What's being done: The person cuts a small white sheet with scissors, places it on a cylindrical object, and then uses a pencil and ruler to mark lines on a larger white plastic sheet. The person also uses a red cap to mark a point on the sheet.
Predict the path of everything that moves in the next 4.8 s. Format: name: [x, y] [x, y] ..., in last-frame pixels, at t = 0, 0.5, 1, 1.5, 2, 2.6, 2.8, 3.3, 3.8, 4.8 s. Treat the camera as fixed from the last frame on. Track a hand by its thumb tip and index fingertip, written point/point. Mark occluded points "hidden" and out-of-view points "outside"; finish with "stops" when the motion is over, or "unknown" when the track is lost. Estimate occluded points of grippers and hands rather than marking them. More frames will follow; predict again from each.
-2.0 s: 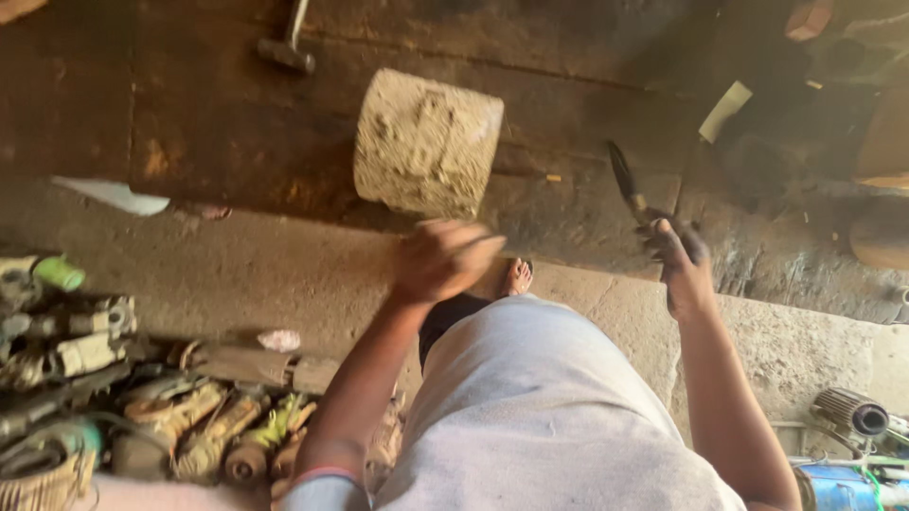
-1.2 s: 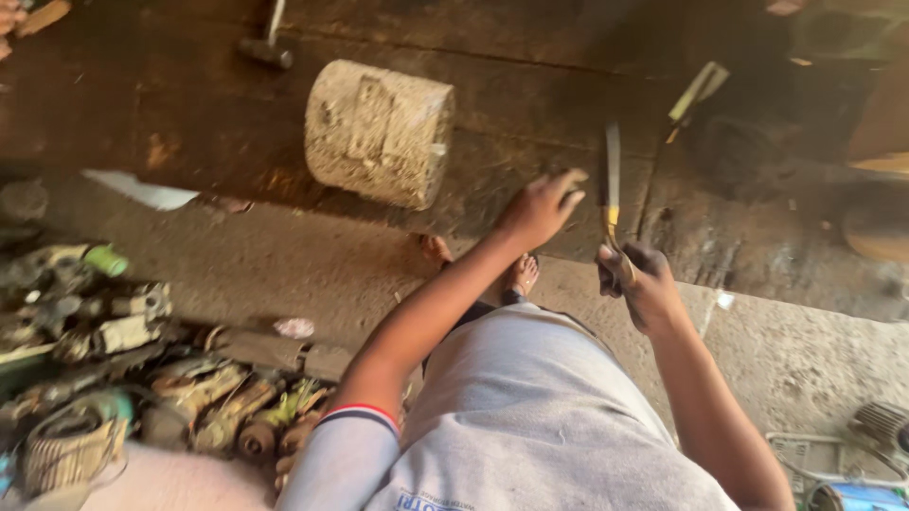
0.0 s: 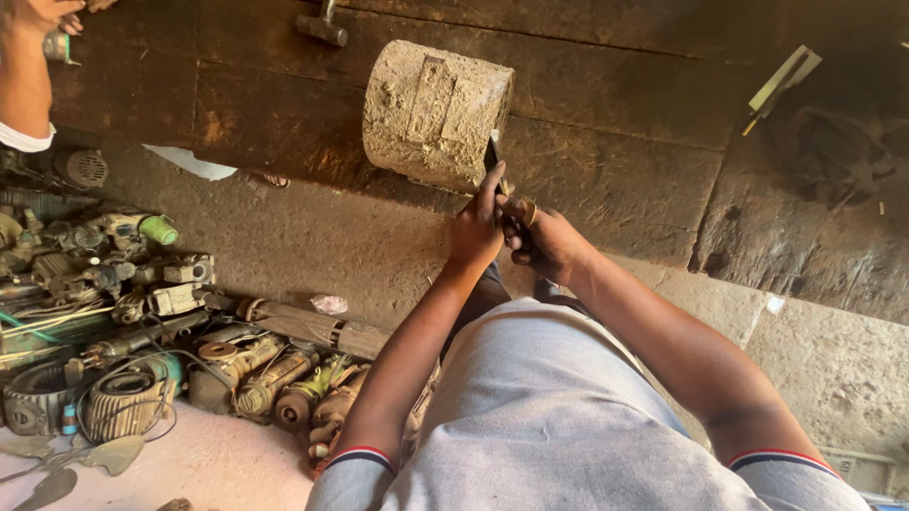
gold-handled scissors: [504, 189] [505, 187] [508, 188] [673, 181] [660, 167] [658, 180] [659, 183] [649, 192] [650, 238] [652, 257]
small white strip: [494, 138] [494, 138] [494, 138] [494, 138] [427, 112] [322, 73] [436, 102] [561, 121] [617, 145] [622, 158]
left hand: [499, 201]/[498, 165] [499, 205]/[499, 163] [509, 202]/[503, 163] [373, 158]/[365, 151] [396, 113]/[392, 111] [307, 80]/[287, 60] [419, 106]/[390, 53] [558, 146]/[558, 134] [634, 176]/[616, 124] [643, 194]/[631, 141]
right hand: [505, 197]/[509, 218] [504, 195]/[508, 216] [509, 194]/[512, 218] [662, 209]/[686, 203] [488, 143]/[477, 137] [656, 210]/[679, 185] [642, 220]/[670, 201] [656, 232]/[644, 225] [628, 313]/[616, 286] [615, 308]/[620, 297]

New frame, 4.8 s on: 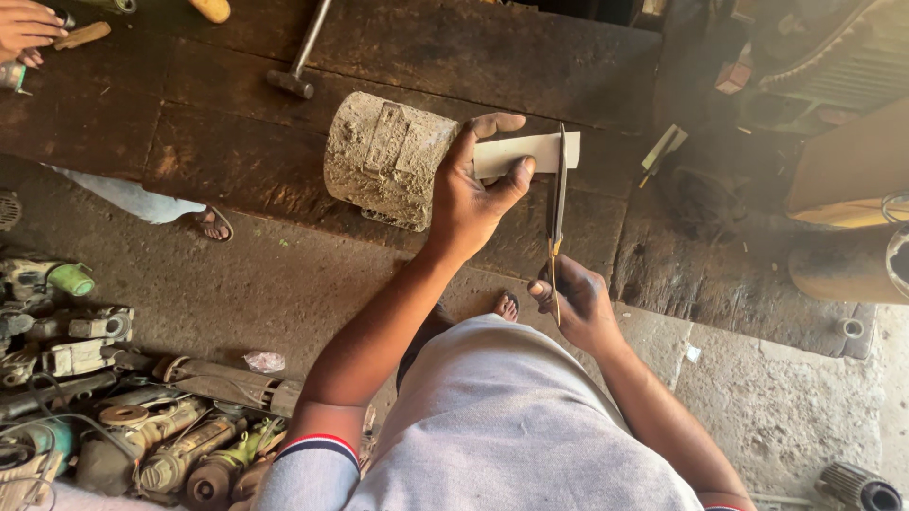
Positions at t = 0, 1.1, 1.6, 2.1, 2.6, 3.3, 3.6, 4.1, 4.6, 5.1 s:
gold-handled scissors: [555, 238] [633, 240] [643, 227] [643, 227] [643, 227] [643, 227] [643, 227] [628, 224] [571, 215] [538, 189]
small white strip: [524, 155] [530, 197] [543, 234] [525, 240] [522, 248] [521, 250] [505, 213] [481, 200] [487, 211] [493, 207]
left hand: [531, 166]/[518, 124] [526, 196]/[519, 188] [522, 248]/[541, 229] [529, 228]/[529, 216] [526, 234]/[530, 221] [521, 228]/[517, 222] [506, 204]/[502, 199] [502, 216]/[504, 207] [497, 239]/[503, 216] [495, 240]/[507, 217]
right hand: [531, 287]/[538, 285] [630, 262]/[645, 270] [568, 218]/[568, 210] [543, 238]/[542, 222] [535, 231]/[543, 232] [534, 233]/[539, 231] [536, 213]/[542, 182] [622, 277]/[616, 240] [561, 220]/[571, 207] [522, 201]/[531, 193]

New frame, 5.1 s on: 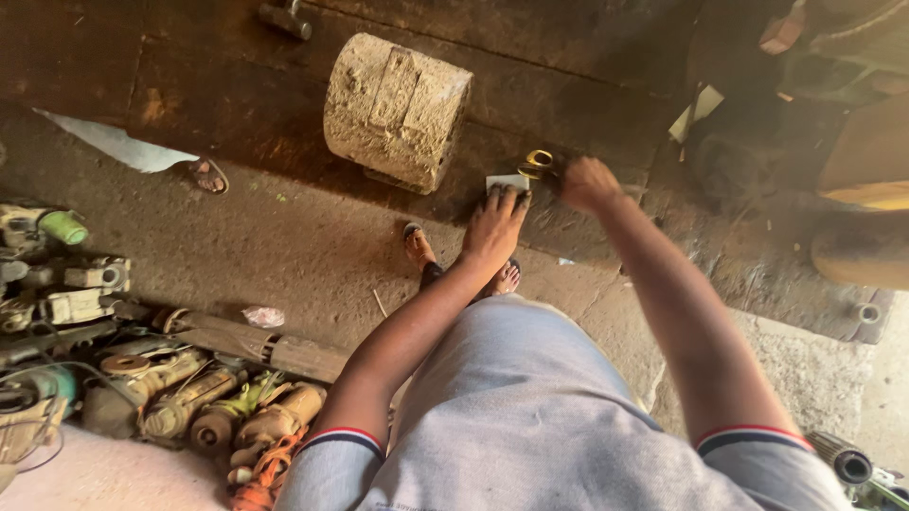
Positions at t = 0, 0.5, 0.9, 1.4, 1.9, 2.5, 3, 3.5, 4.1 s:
gold-handled scissors: [560, 170] [569, 189] [581, 176] [624, 189] stops
crusty cylindrical motor housing: [396, 112] [396, 112] [396, 112] [396, 112] [412, 112] [413, 108] [416, 105] [470, 145] [473, 135]
left hand: [510, 223]/[524, 198] [513, 218]/[524, 203] [511, 193]/[523, 176] [484, 174]/[483, 159] [443, 159]/[442, 139] [446, 155]/[443, 136] [415, 178]/[411, 165] [397, 133]/[403, 123] [425, 136]/[427, 125]
right hand: [539, 180]/[548, 171] [552, 186]/[543, 160] [559, 193]/[573, 169] [505, 197]/[512, 158] [465, 155]/[464, 137] [464, 149]/[467, 130] [465, 145]/[463, 130] [520, 173]/[513, 171] [522, 178]/[517, 164]

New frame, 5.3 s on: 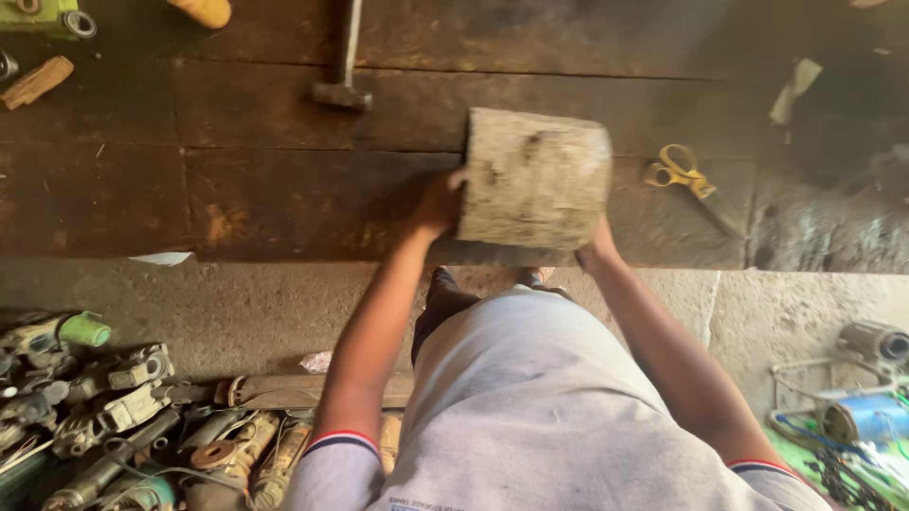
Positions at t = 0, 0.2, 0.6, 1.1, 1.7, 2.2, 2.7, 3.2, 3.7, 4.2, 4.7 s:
gold-handled scissors: [699, 186] [699, 186] [699, 186] [699, 186] [699, 186] [699, 186] [699, 186] [699, 186] [699, 186] [701, 192] [781, 197]
crusty cylindrical motor housing: [535, 180] [512, 176] [514, 160] [516, 159] [514, 164] [505, 171] [566, 190] [519, 200] [319, 181] stops
small white strip: hidden hidden hidden hidden hidden hidden [436, 181] [464, 189] [197, 148] [466, 159] [650, 225]
left hand: [478, 187]/[488, 178] [451, 175]/[460, 167] [415, 153]/[428, 143] [413, 153]/[419, 141] [429, 166]/[427, 154] [440, 162]/[440, 153] [441, 208]/[444, 197] [466, 227]/[454, 206] [225, 186]/[194, 172] [479, 192]/[472, 180] [643, 229]/[629, 222]
right hand: [562, 207]/[556, 199] [561, 203]/[556, 184] [588, 198]/[575, 169] [596, 193]/[580, 170] [596, 187]/[589, 163] [580, 186]/[581, 169] [662, 205]/[641, 166] [569, 206]/[528, 219] [479, 192]/[456, 161] [706, 208]/[705, 183] [778, 132]/[776, 129]

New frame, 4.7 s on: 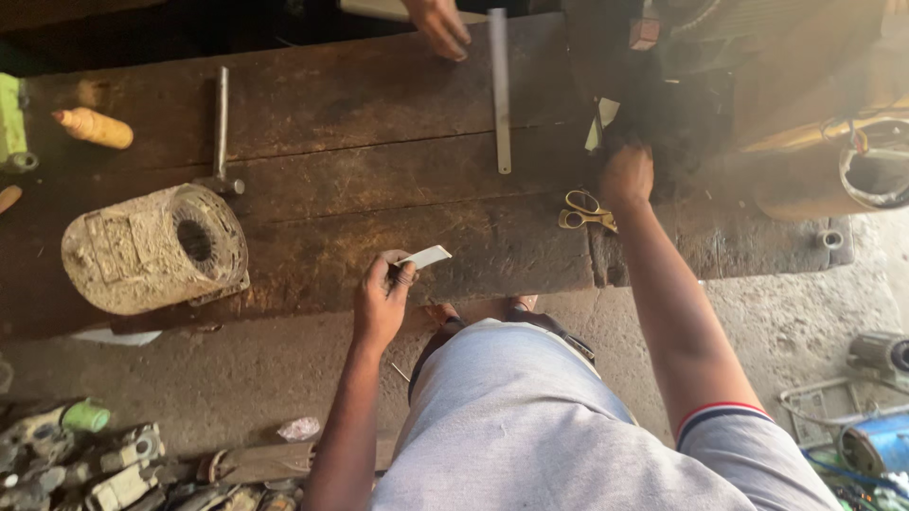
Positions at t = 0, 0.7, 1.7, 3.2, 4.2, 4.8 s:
small white strip: [423, 258] [409, 296] [498, 287] [465, 262] [493, 226] hidden
pencil: [598, 125] [587, 113] [535, 307] [470, 243] [515, 219] [577, 219]
large white plastic sheet: hidden hidden [395, 14] [395, 14] [450, 114] [493, 121]
left hand: [410, 264]/[406, 258] [405, 313]/[400, 308] [474, 293]/[466, 283] [446, 272]/[444, 257] [486, 240]/[489, 241] [416, 183]/[406, 142]
right hand: [613, 154]/[614, 152] [591, 140]/[597, 133] [547, 303]/[532, 281] [481, 253]/[492, 246] [514, 233]/[510, 228] [601, 220]/[601, 228]

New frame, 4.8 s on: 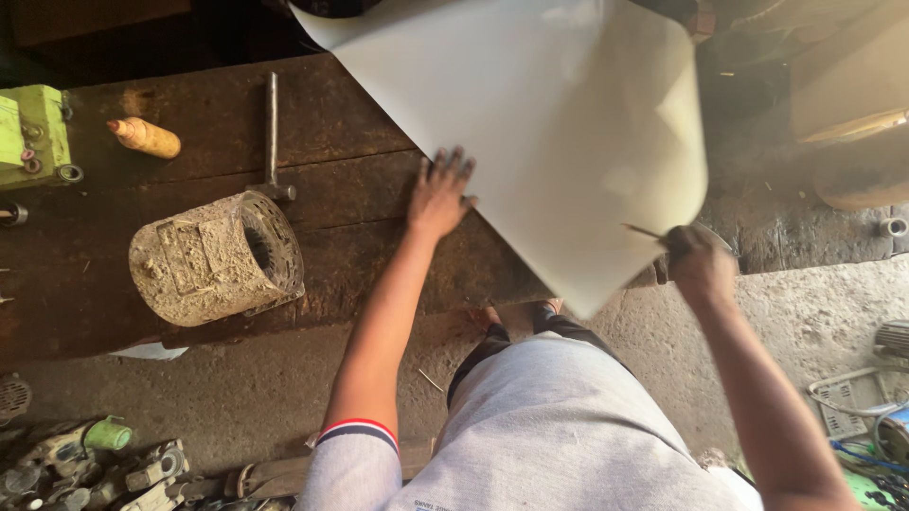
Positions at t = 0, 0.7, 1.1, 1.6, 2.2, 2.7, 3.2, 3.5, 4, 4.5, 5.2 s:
small white strip: hidden hidden hidden hidden [612, 232] hidden hidden hidden [527, 183] [560, 222] hidden
pencil: [648, 233] [674, 213] [810, 263] [717, 246] [617, 228] [844, 249] [851, 228] [626, 217] [564, 167] [586, 231] [630, 302]
large white plastic sheet: [547, 135] [588, 119] [604, 160] [625, 155] [619, 168] [632, 189] [616, 186] [567, 177] [524, 172] [519, 166] [512, 169]
left hand: [478, 196]/[470, 156] [484, 179]/[492, 139] [476, 193]/[484, 143] [596, 269]/[602, 218] [438, 242]/[419, 207] [421, 218]/[407, 199] [415, 216]/[403, 194] [428, 215]/[421, 196] [517, 268]/[508, 228] [503, 242]/[492, 219] [473, 224]/[467, 199]
right hand: [668, 234]/[667, 242] [680, 225]/[680, 227] [849, 281]/[842, 281] [770, 158]/[780, 146] [632, 237]/[636, 229] [847, 262]/[853, 268] [847, 242]/[855, 241] [658, 208]/[648, 208] [542, 191]/[537, 189] [592, 241]/[587, 225] [626, 296]/[629, 288]

